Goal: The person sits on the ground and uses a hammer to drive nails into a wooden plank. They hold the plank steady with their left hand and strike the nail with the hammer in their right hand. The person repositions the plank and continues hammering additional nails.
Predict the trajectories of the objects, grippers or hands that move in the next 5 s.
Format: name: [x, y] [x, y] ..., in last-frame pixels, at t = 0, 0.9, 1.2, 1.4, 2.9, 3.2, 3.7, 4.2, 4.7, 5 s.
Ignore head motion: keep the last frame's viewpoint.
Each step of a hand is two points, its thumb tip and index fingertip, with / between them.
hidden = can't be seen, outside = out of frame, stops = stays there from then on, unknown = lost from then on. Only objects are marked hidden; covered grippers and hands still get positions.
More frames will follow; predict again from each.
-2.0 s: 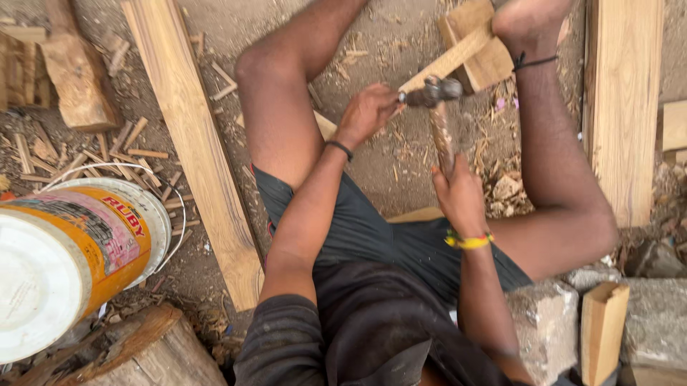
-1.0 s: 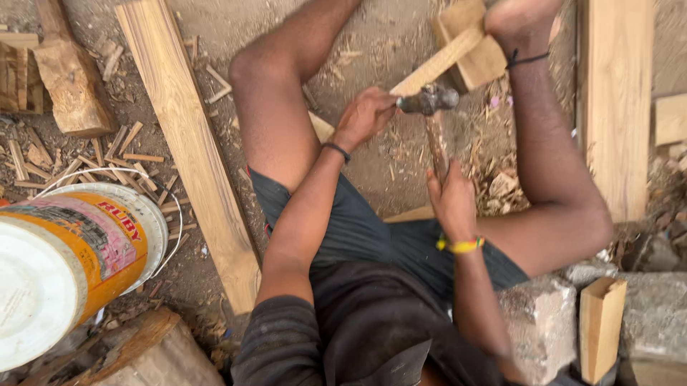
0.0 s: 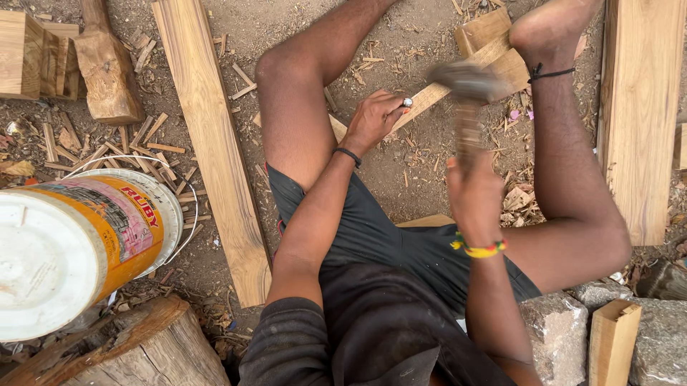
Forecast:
hammer with wooden handle: [468, 116] [636, 154] [446, 125] [486, 127] [626, 150] [448, 126] [516, 135] [497, 125] [516, 131] [619, 155]
metal chisel: [403, 105] [413, 89] [407, 101] [413, 97] [410, 100] [406, 104] [414, 109] [410, 108] [393, 105] [399, 103]
left hand: [406, 111]/[405, 104] [417, 94]/[416, 88] [411, 103]/[416, 93] [416, 103]/[416, 95] [414, 106]/[415, 99] [412, 108]/[417, 99] [418, 114]/[417, 110] [411, 116]/[414, 111] [398, 111]/[399, 104] [403, 108]/[405, 100]
right hand: [457, 163]/[477, 159] [556, 158]/[565, 155] [447, 168]/[462, 163] [463, 173]/[472, 177] [530, 176]/[534, 181] [444, 171]/[458, 170] [483, 179]/[490, 182] [470, 173]/[487, 168] [478, 175]/[482, 178] [542, 181]/[540, 184]

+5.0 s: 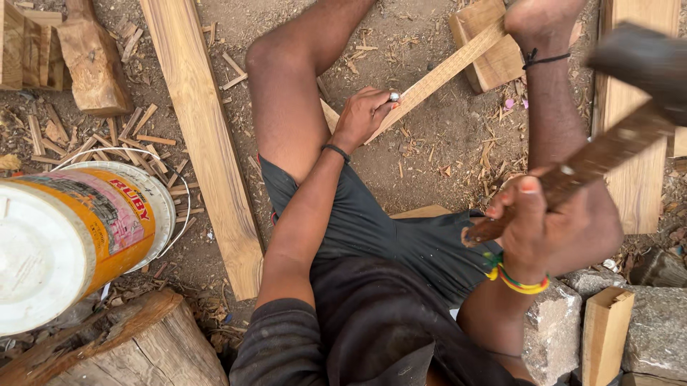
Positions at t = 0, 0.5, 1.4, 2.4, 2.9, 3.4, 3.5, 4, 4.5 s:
hammer with wooden handle: [606, 148] [439, 120] [470, 127] [554, 132] [455, 137] [465, 134] [495, 124] [571, 116] [470, 122]
right hand: [531, 175]/[530, 178] [445, 163]/[460, 160] [459, 170]/[479, 167] [497, 167]/[510, 165] [444, 175]/[451, 181] [445, 172]/[450, 178] [461, 167]/[466, 171] [494, 152]/[507, 149] [449, 169]/[454, 170]

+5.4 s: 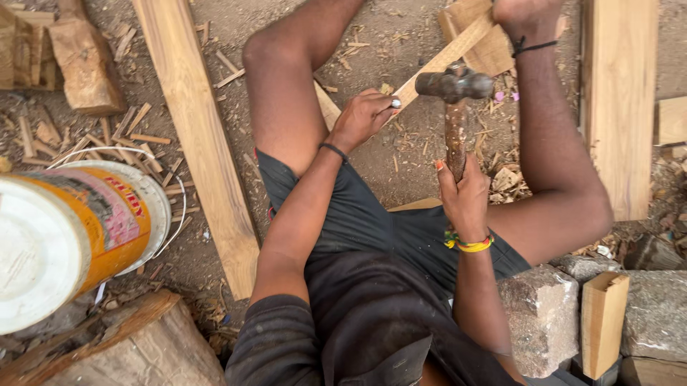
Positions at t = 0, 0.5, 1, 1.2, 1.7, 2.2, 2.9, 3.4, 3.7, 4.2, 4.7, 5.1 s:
hammer with wooden handle: [455, 127] [615, 152] [433, 127] [441, 139] [514, 125] [417, 127] [601, 156] [428, 129] [478, 124] [557, 130] [428, 125] [457, 163]
metal chisel: [391, 105] [390, 108] [388, 110] [384, 103] [378, 103] [382, 105] [387, 108] [383, 114] [386, 109] [385, 111] [389, 114] [376, 96]
narrow wooden plank: [447, 57] [447, 57] [447, 57] [447, 57] [447, 57] [447, 57] [447, 57] [447, 57] [447, 57] [447, 57] [447, 57] [429, 65]
left hand: [393, 113]/[395, 105] [396, 114]/[394, 109] [390, 117]/[393, 109] [383, 110]/[388, 102] [384, 109]/[379, 104] [386, 114]/[390, 101] [392, 113]/[392, 105] [390, 117]/[386, 114] [390, 114]/[390, 107] [392, 118]/[391, 110] [390, 122]/[387, 118] [386, 101]/[386, 94]
right hand: [441, 164]/[450, 168] [543, 164]/[539, 165] [432, 176]/[445, 173] [435, 178]/[446, 183] [475, 164]/[478, 167] [425, 166]/[443, 163] [544, 167]/[534, 164] [431, 173]/[447, 171] [454, 167]/[460, 174] [497, 169]/[499, 172] [427, 174]/[440, 174] [447, 168]/[442, 174]

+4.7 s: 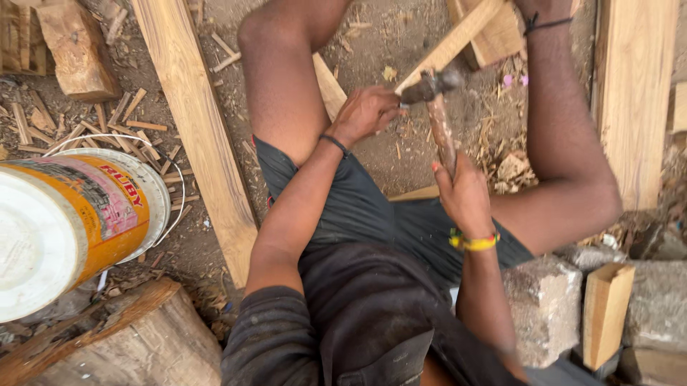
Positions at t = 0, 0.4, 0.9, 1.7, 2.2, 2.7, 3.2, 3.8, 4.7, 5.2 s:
hammer with wooden handle: [439, 118] [467, 157] [405, 164] [476, 123] [601, 142] [434, 115] [520, 125] [426, 120] [633, 121] [450, 108]
metal chisel: [398, 104] [386, 85] [388, 85] [374, 85] [375, 89] [378, 96] [376, 88] [375, 92] [381, 80] [379, 85]
left hand: [399, 112]/[395, 108] [396, 91]/[396, 83] [396, 91]/[395, 84] [380, 91]/[377, 85] [380, 94]/[380, 81] [378, 97]/[383, 84] [378, 93]/[381, 83] [378, 92]/[378, 82] [383, 85]/[380, 85] [378, 88]/[378, 91]
right hand: [435, 169]/[449, 169] [455, 161]/[450, 168] [403, 170]/[399, 177] [443, 172]/[451, 166] [517, 158]/[533, 144] [426, 161]/[440, 158] [466, 163]/[479, 160] [423, 164]/[437, 162] [501, 167]/[515, 164] [436, 158]/[445, 161]

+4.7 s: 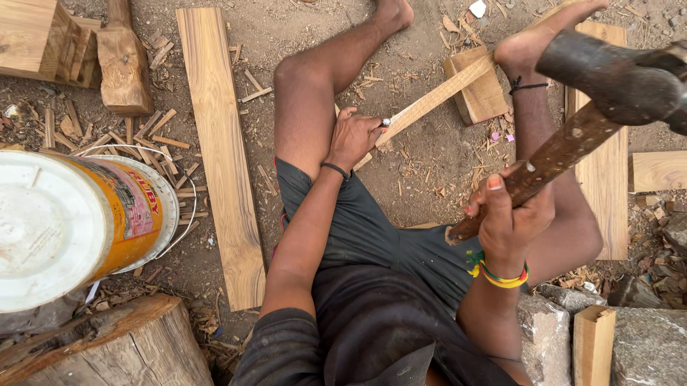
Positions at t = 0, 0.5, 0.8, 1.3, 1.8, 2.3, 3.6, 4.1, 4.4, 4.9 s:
hammer with wooden handle: [580, 134] [440, 144] [478, 145] [512, 129] [422, 150] [465, 147] [435, 135] [466, 142] [503, 143] [491, 141]
left hand: [382, 127]/[380, 127] [378, 129]/[378, 133] [377, 129]/[373, 131] [377, 128]/[374, 130] [372, 130]/[374, 127] [374, 130]/[372, 125] [371, 134]/[371, 132] [378, 140]/[380, 135] stops
right hand: [488, 174]/[499, 173] [430, 185]/[437, 188] [448, 184]/[454, 186] [463, 169]/[478, 162] [417, 196]/[427, 196] [441, 187]/[447, 192] [426, 176]/[440, 173] [440, 183]/[446, 186] [463, 183]/[469, 185] [451, 185]/[463, 184]

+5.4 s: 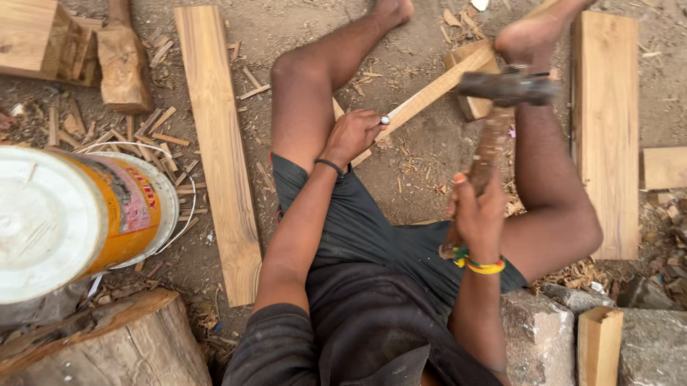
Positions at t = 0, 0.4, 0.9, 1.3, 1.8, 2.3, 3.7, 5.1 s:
hammer with wooden handle: [494, 131] [619, 146] [448, 150] [571, 140] [563, 135] [477, 146] [436, 124] [580, 141]
metal chisel: [381, 122] [387, 111] [387, 118] [390, 110] [388, 109] [394, 114] [396, 111] [391, 116]
left hand: [383, 126]/[381, 122] [390, 116]/[387, 113] [389, 121]/[392, 115] [393, 115]/[392, 111] [389, 115]/[390, 110] [395, 120]/[398, 114] [397, 116]/[396, 111] [397, 122]/[397, 116]
right hand: [459, 175]/[466, 173] [531, 172]/[539, 175] [441, 179]/[453, 175] [504, 174]/[512, 175] [491, 173]/[506, 169] [452, 183]/[458, 187] [437, 167]/[452, 166] [501, 172]/[505, 172]

